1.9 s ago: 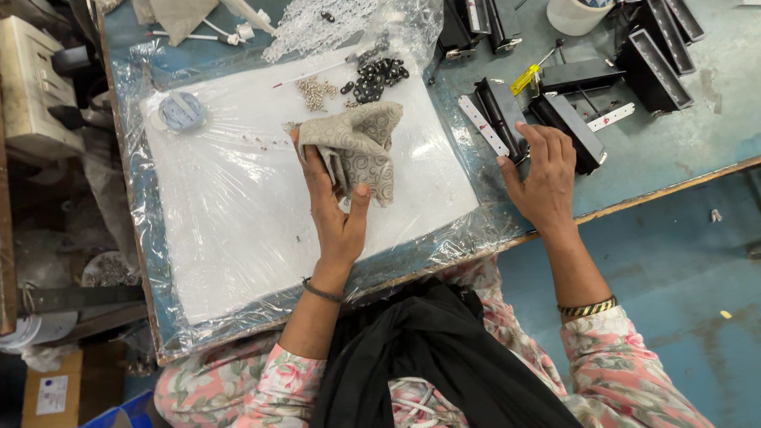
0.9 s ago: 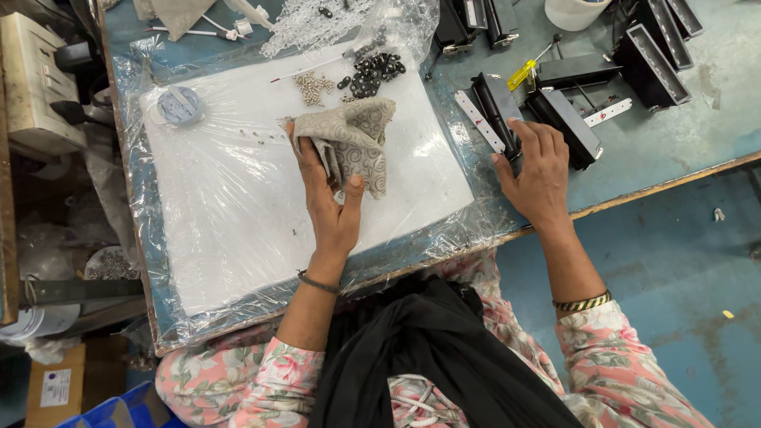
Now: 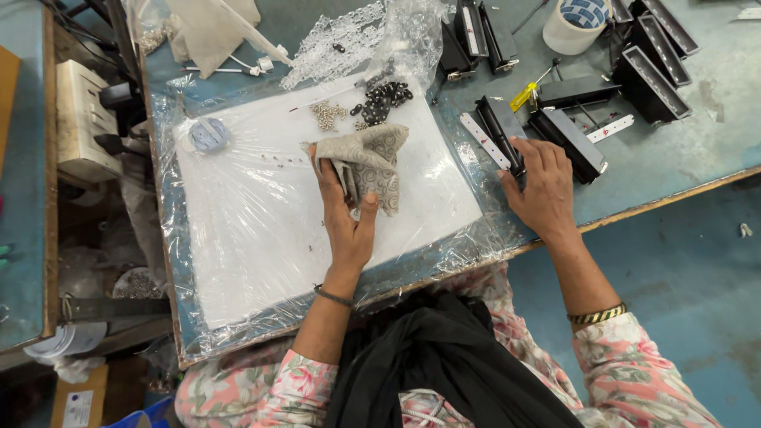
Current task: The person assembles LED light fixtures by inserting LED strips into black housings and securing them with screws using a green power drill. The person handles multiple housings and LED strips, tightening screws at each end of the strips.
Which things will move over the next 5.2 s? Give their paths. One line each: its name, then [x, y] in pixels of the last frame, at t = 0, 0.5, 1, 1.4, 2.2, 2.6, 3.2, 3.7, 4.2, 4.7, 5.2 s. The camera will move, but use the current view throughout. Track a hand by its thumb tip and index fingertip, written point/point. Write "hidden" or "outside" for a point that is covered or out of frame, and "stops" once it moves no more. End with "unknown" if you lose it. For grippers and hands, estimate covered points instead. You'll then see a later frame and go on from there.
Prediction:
left hand: [372, 191]/[321, 153] [371, 196]/[322, 160] [370, 193]/[319, 156] [372, 197]/[322, 161] [370, 191]/[345, 164] [377, 191]/[363, 176] [387, 184]/[371, 170] [382, 183]/[337, 168] [382, 184]/[354, 184] [382, 183]/[354, 181] [384, 184]/[354, 177]
right hand: [501, 172]/[515, 138] [498, 176]/[511, 142] [494, 175]/[509, 142] [495, 176]/[507, 142] [487, 156]/[492, 152] [508, 107]/[491, 100] [479, 92]/[470, 88] [468, 89]/[459, 91] [466, 92]/[458, 92] [462, 96]/[453, 94] [460, 98]/[451, 97]

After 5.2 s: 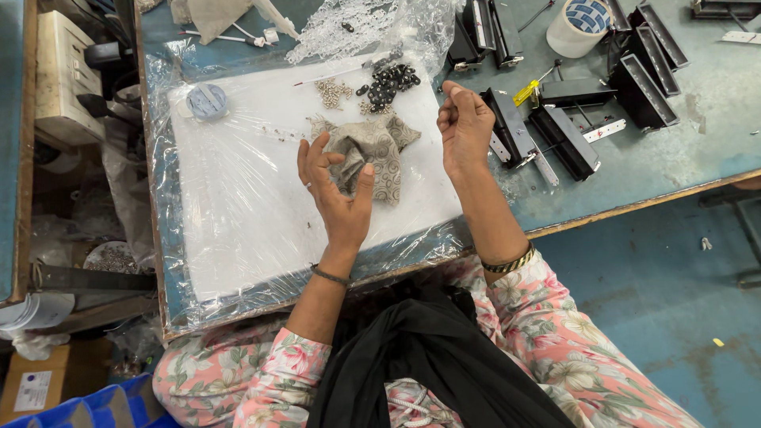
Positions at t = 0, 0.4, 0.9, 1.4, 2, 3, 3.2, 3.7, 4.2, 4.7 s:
left hand: [372, 167]/[342, 156] [374, 167]/[339, 147] [373, 167]/[333, 140] [374, 168]/[340, 147] [353, 183]/[344, 163] [346, 184]/[343, 171] stops

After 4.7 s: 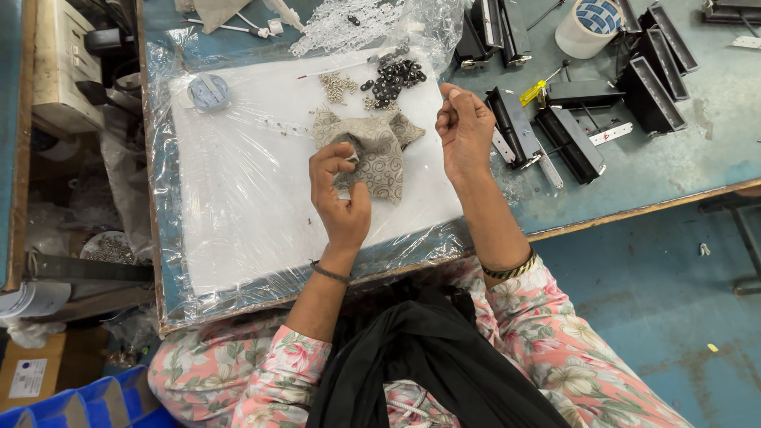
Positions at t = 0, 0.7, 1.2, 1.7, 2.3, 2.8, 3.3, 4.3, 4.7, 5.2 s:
right hand: [454, 92]/[445, 90] [446, 89]/[439, 86] [444, 89]/[435, 86] [446, 82]/[438, 79] [498, 54]/[489, 50] [500, 60]/[492, 57] [501, 34]/[492, 32] [489, 50]/[479, 49] [485, 51]/[475, 50] [481, 50]/[473, 47]

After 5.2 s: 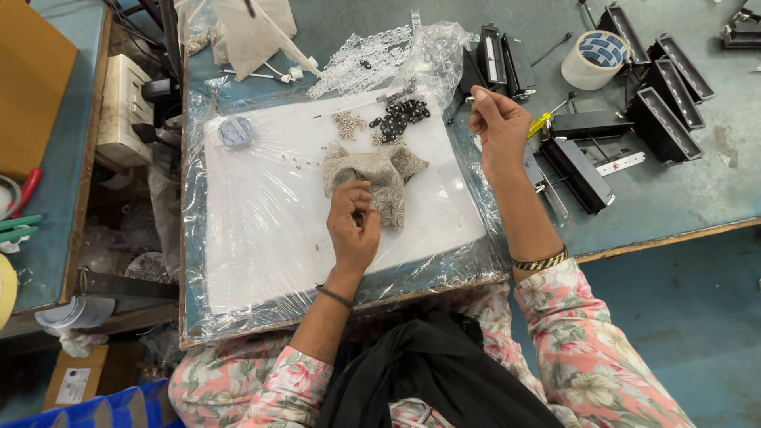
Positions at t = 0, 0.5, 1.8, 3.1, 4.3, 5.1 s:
left hand: [370, 209]/[367, 199] [370, 211]/[369, 201] [359, 172]/[368, 178] [239, 154]/[284, 110] [236, 156]/[281, 114] [332, 137]/[341, 148]
right hand: [480, 93]/[474, 90] [483, 94]/[476, 90] [575, 74]/[531, 67] unknown

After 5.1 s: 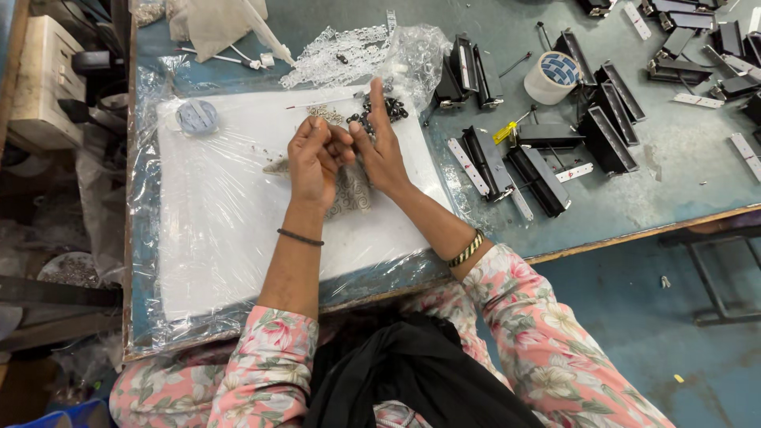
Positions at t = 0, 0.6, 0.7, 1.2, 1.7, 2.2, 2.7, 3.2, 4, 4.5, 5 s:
left hand: [319, 120]/[327, 134] [329, 124]/[346, 135] [332, 124]/[348, 135] [339, 125]/[353, 141] [341, 127]/[353, 143] [339, 130]/[362, 149] [344, 141]/[379, 153] [364, 133]/[397, 157] [420, 206]/[406, 223] [464, 391]/[496, 419] [502, 404]/[534, 419]
right hand: [356, 124]/[381, 80] [361, 144]/[379, 88] [362, 144]/[379, 88] [353, 128]/[378, 87] [352, 129]/[375, 88] [364, 122]/[378, 87] [464, 22]/[475, 20] unknown

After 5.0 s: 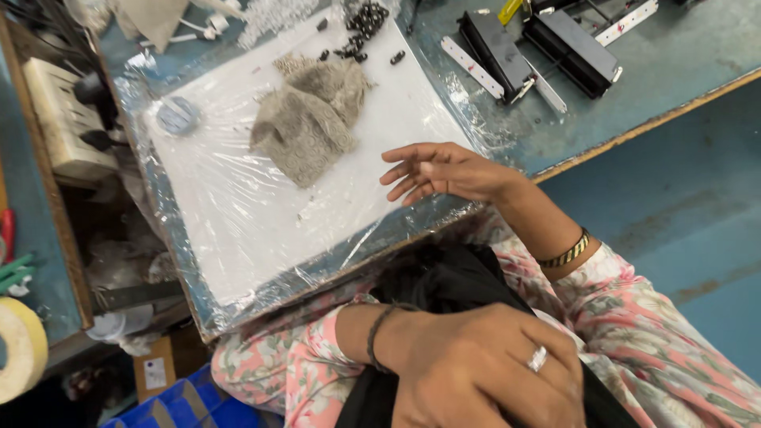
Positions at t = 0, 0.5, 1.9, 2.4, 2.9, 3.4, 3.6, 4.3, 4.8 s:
black housing with inserted LED strip: outside outside outside outside outside outside outside [330, 203] [339, 215]
black housing with loose LED strip: [496, 55] [496, 55] [450, 88] [454, 76] [440, 72] stops
left hand: outside/[510, 426] [468, 121]/[451, 93] [412, 84]/[415, 52] [426, 77]/[435, 48] [387, 124]/[387, 126] [388, 116]/[368, 138] [389, 121]/[370, 142] [331, 224]/[305, 194] [326, 245]/[316, 234]
right hand: [429, 168]/[393, 157] [496, 90]/[509, 48] [462, 131]/[483, 92] [473, 119]/[486, 84] [481, 65]/[484, 42] outside outside [361, 199]/[334, 170] [369, 211]/[365, 192]

